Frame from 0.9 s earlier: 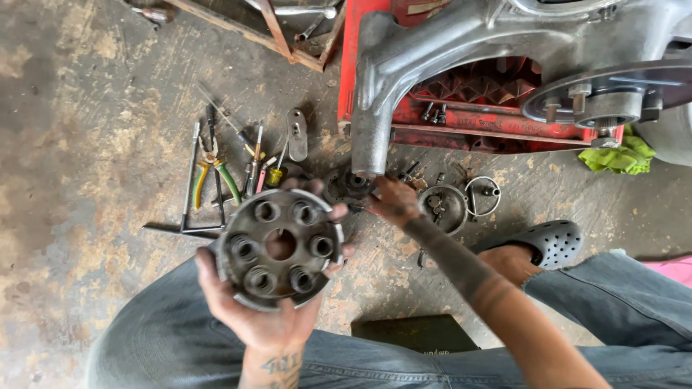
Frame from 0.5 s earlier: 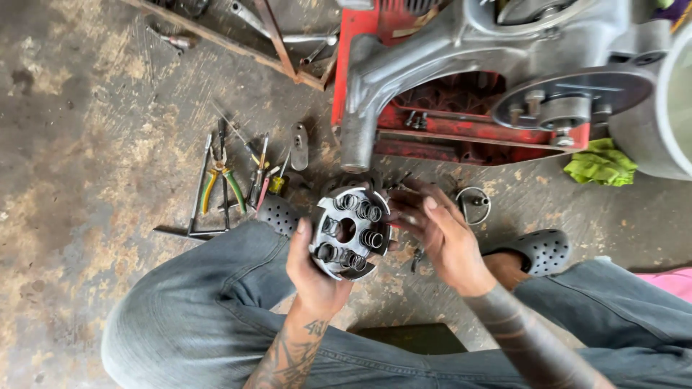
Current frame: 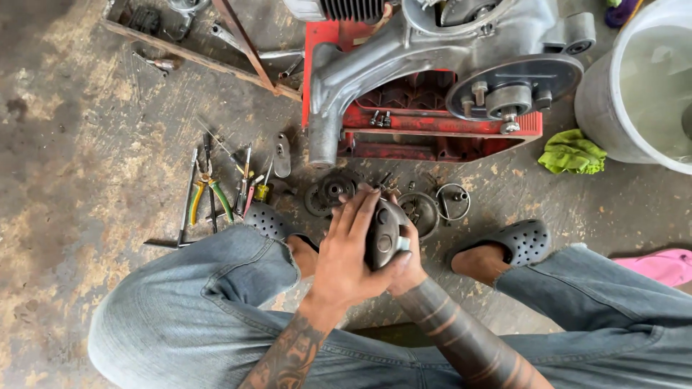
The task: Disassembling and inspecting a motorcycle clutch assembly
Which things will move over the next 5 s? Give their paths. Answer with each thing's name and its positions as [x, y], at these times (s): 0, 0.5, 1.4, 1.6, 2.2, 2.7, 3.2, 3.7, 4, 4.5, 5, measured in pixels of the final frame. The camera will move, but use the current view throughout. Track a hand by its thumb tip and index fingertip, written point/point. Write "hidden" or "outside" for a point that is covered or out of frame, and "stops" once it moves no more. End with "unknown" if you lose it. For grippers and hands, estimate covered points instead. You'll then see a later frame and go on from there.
round metal clutch basket: [385, 232] [380, 227] [333, 206] [331, 208] [259, 199] [240, 192] [249, 188] [357, 219] [383, 222] [391, 223] [393, 225]
bunch of clutch coil springs: hidden hidden [365, 214] [375, 208] [368, 190] [366, 185] [364, 179] [362, 172] stops
small metal spring cup: hidden hidden hidden hidden [271, 174] [253, 169] [262, 163] [376, 204] [404, 212] [415, 214] [425, 199]
small metal spring cup: hidden hidden hidden hidden [272, 221] [252, 210] [258, 208] [351, 244] [377, 246] [381, 246] [370, 248]
small metal spring cup: hidden hidden hidden hidden [228, 198] [209, 191] [218, 186] [332, 231] [359, 230] [365, 229] [352, 232]
left hand: [406, 258]/[378, 193] [399, 244]/[371, 182] [326, 193]/[343, 174] [300, 183]/[335, 173] [205, 199]/[249, 156] [182, 194]/[231, 153] [193, 188]/[229, 151] [316, 190]/[350, 187] [345, 187]/[381, 190] [356, 189]/[385, 196] [364, 209]/[390, 212]
right hand: [407, 190]/[378, 202] [388, 188]/[365, 197] [377, 193]/[360, 195] [386, 192]/[370, 194] [375, 172]/[363, 178] [397, 164]/[399, 168] [372, 161]/[366, 158] [424, 219]/[415, 199] [407, 229]/[408, 200] [425, 215]/[421, 207] [394, 222]/[391, 214]

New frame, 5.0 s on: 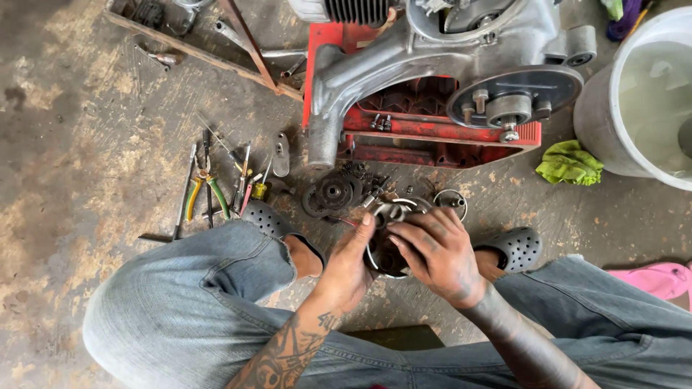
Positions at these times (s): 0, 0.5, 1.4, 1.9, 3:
round metal clutch basket: [394, 236] [363, 236] [382, 244] [373, 263] [366, 246]
small metal spring cup: [426, 211] [436, 197] hidden hidden hidden
left hand: [365, 219]/[390, 223] [336, 207]/[359, 211] [361, 225]/[368, 233] [357, 254]/[371, 247] [345, 243]/[356, 238]
right hand: [395, 234]/[392, 225] [447, 202]/[439, 203] [394, 274]/[382, 266] [420, 201]/[415, 200] [389, 194]/[377, 189]

